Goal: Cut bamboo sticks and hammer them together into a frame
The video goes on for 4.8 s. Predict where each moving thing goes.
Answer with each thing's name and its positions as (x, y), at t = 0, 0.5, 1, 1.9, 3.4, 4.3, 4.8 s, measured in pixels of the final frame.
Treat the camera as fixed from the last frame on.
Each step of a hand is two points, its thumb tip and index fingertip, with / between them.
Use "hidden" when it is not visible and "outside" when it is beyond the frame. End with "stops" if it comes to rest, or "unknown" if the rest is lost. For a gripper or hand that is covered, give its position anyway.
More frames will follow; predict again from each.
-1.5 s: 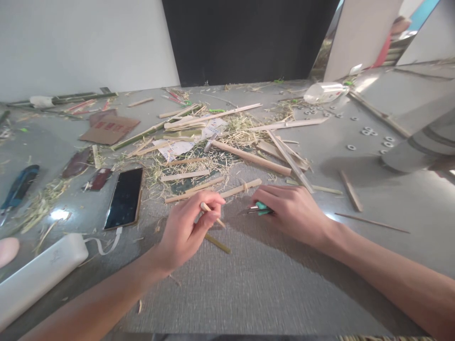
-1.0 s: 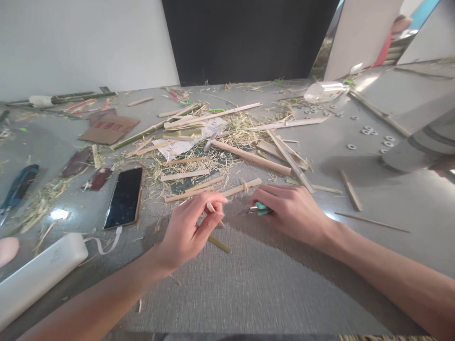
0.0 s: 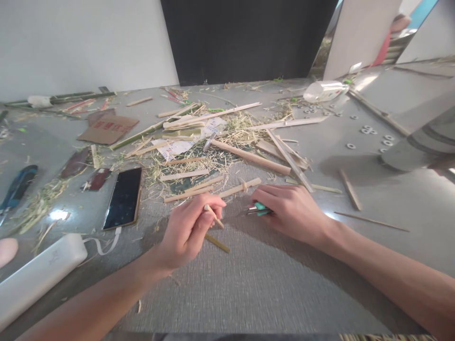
teal and black utility knife: (261, 208) (261, 208) (261, 208) (261, 207) (259, 209) (256, 213) (243, 218)
left hand: (212, 213)/(226, 209) (213, 213)/(225, 210) (212, 214)/(225, 212) (212, 211)/(211, 198) (209, 211)/(218, 210) (211, 211)/(224, 209) (224, 217)/(230, 216)
right hand: (263, 206)/(260, 208) (262, 206)/(260, 209) (263, 206)/(260, 208) (256, 206)/(267, 210) (259, 207)/(266, 210) (247, 219)/(258, 213) (237, 222)/(245, 218)

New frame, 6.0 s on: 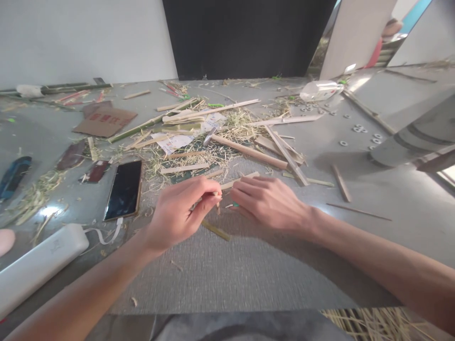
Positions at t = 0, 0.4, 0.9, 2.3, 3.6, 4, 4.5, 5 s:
short pale bamboo stick: (218, 202) (218, 201) (219, 200) (219, 198) (218, 201) (214, 193) (206, 193) (211, 194)
teal and black utility knife: (235, 206) (237, 203) (234, 204) (232, 204) (231, 210) (229, 209) (236, 213) (237, 214)
left hand: (218, 194)/(221, 197) (217, 193)/(221, 197) (217, 193)/(221, 197) (219, 191)/(221, 194) (217, 192)/(221, 194) (208, 180)/(214, 179) (197, 166)/(200, 167) (205, 174)/(204, 176)
right hand: (232, 207)/(240, 203) (232, 206)/(240, 200) (230, 208)/(238, 202) (231, 206)/(237, 201) (236, 207)/(239, 207) (237, 208)/(239, 208) (235, 214)/(242, 211) (236, 218)/(244, 213)

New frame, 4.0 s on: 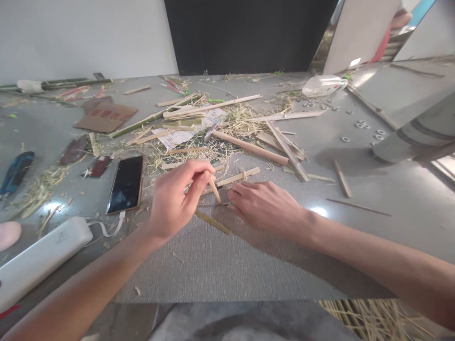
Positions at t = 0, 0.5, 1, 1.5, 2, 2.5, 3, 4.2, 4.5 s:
short pale bamboo stick: (214, 188) (206, 187) (211, 188) (215, 194) (216, 194) (218, 198) (211, 191) (226, 183) (227, 178)
teal and black utility knife: (229, 204) (236, 208) (237, 209) (238, 208) (237, 209) (237, 209) (245, 206) (253, 175) (256, 175)
left hand: (208, 175)/(214, 174) (197, 160)/(200, 162) (205, 169)/(204, 171) (218, 185)/(214, 187) (227, 200)/(224, 202) (228, 203)/(224, 207) (217, 177)/(224, 190) (224, 186)/(236, 198) (227, 187)/(236, 199)
right hand: (237, 203)/(239, 203) (234, 209)/(242, 206) (236, 212)/(244, 208) (235, 211)/(244, 208) (236, 213)/(244, 208) (237, 211)/(243, 209) (236, 211)/(246, 204) (249, 182)/(249, 172) (251, 182)/(250, 170)

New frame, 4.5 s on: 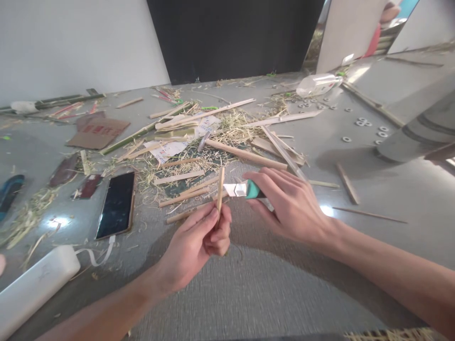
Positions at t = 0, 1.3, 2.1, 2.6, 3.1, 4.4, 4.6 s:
short pale bamboo stick: (220, 197) (223, 203) (225, 204) (223, 207) (251, 232) (240, 224) (223, 210)
teal and black utility knife: (252, 190) (246, 212) (247, 211) (260, 190) (291, 141) (283, 155) (251, 203)
left hand: (219, 206)/(230, 221) (224, 215)/(225, 239) (226, 217)/(226, 242) (224, 218)/(227, 243) (241, 241)/(240, 268) (242, 240)/(246, 249) (229, 224)/(233, 231)
right hand: (247, 199)/(245, 184) (242, 224)/(243, 209) (242, 223)/(246, 209) (258, 197)/(261, 192) (282, 153)/(287, 162) (273, 167)/(279, 167) (250, 210)/(254, 201)

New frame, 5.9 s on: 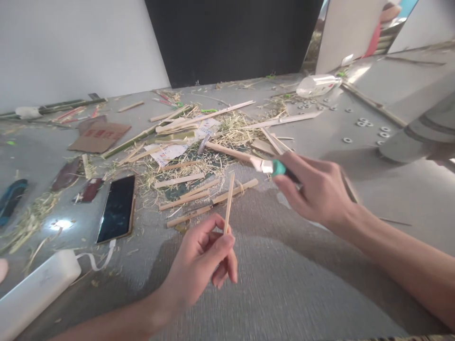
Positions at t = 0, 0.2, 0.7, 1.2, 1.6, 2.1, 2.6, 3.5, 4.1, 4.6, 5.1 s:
short pale bamboo stick: (227, 214) (228, 214) (236, 221) (240, 223) (239, 219) (212, 217) (208, 213) (234, 228) (228, 220) (236, 232) (236, 231)
teal and black utility knife: (279, 169) (253, 212) (291, 153) (279, 158) (280, 181) (273, 198) (260, 222) (269, 190) (266, 194) (280, 164) (267, 174)
left hand: (236, 234)/(230, 250) (233, 231)/(230, 246) (242, 246)/(234, 263) (242, 247)/(233, 265) (235, 231)/(228, 249) (213, 220)/(215, 223) (221, 217)/(231, 232) (248, 245)/(248, 267) (242, 237)/(237, 258) (249, 252)/(239, 273) (246, 250)/(237, 271)
right hand: (273, 176)/(277, 178) (250, 222)/(251, 208) (282, 162)/(287, 167) (272, 171)/(278, 172) (261, 191)/(256, 192) (248, 216)/(251, 219) (241, 241)/(255, 225) (264, 199)/(265, 192) (264, 203)/(264, 193) (274, 173)/(277, 175) (264, 186)/(268, 182)

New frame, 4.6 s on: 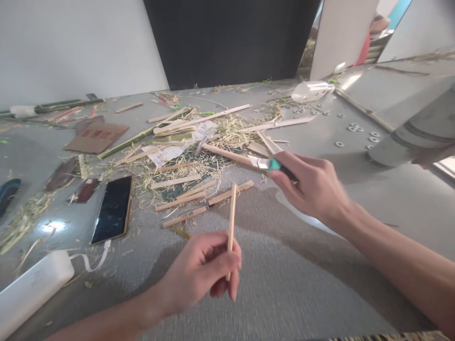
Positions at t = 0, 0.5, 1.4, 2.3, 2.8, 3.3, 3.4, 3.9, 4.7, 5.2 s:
short pale bamboo stick: (231, 231) (231, 231) (221, 219) stops
teal and black utility knife: (274, 166) (262, 175) (256, 198) (247, 203) (242, 218) (271, 170) (256, 195) (262, 183) (245, 211) (243, 220)
left hand: (243, 251)/(233, 271) (240, 249)/(231, 270) (233, 237)/(227, 256) (233, 239)/(226, 262) (231, 233)/(223, 252) (232, 237)/(224, 257) (231, 234)/(223, 254) (232, 235)/(225, 257) (232, 237)/(227, 256) (229, 233)/(232, 250)
right hand: (268, 175)/(272, 177) (259, 187)/(262, 183) (254, 206)/(256, 198) (248, 202)/(254, 194) (241, 225)/(248, 214) (267, 177)/(272, 178) (252, 203)/(257, 197) (257, 191)/(262, 189) (243, 217)/(249, 207) (240, 229)/(246, 218)

